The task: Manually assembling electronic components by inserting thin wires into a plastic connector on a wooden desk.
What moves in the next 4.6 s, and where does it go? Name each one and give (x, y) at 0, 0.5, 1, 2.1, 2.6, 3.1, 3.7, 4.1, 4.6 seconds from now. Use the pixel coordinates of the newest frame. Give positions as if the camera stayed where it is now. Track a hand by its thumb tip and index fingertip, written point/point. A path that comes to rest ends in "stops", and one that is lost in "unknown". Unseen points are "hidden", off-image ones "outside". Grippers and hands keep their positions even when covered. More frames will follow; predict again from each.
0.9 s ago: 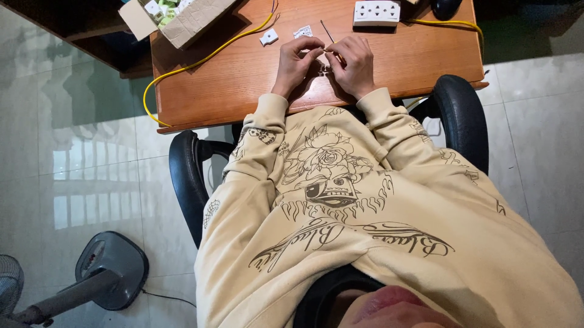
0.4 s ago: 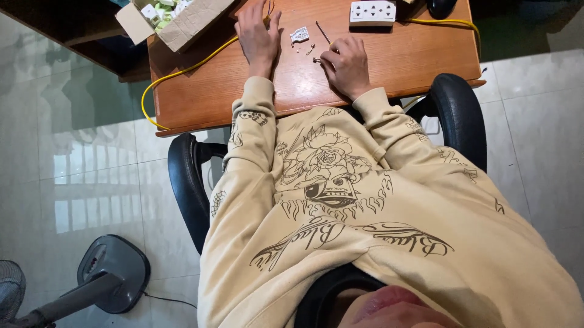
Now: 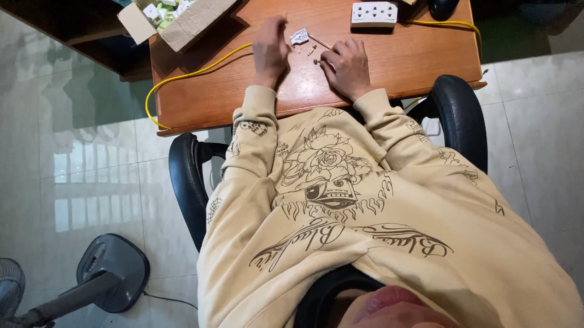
small metal plug pin: (317, 62) (314, 51) (310, 39) hidden (308, 33) (308, 33) (307, 33) (306, 33) hidden
left hand: (286, 25)/(288, 20) (303, 40)/(305, 36) (308, 48)/(308, 39) (295, 34)/(295, 28) (307, 38)/(301, 30) (305, 36)/(301, 30) (306, 36)/(303, 31) (305, 37)/(303, 32) (301, 39)/(306, 21)
right hand: (319, 60)/(322, 54) (309, 41)/(305, 36) (320, 47)/(314, 42) (323, 39)/(322, 43) (312, 31)/(311, 31) (309, 32)/(310, 31) (310, 32)/(312, 32) (312, 36)/(307, 32) (309, 36)/(305, 32)

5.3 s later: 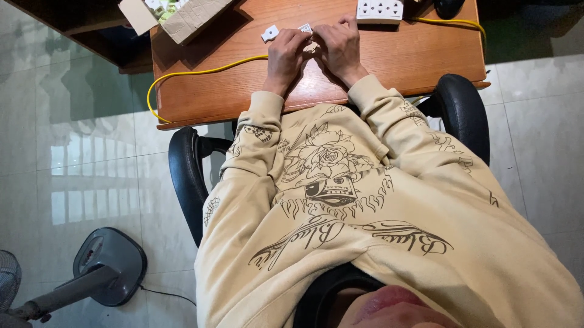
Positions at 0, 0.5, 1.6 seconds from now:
thin screwdriver: hidden (319, 35) (305, 24)
right hand: (313, 33)/(315, 34) (324, 33)/(317, 22) (306, 21)/(301, 16)

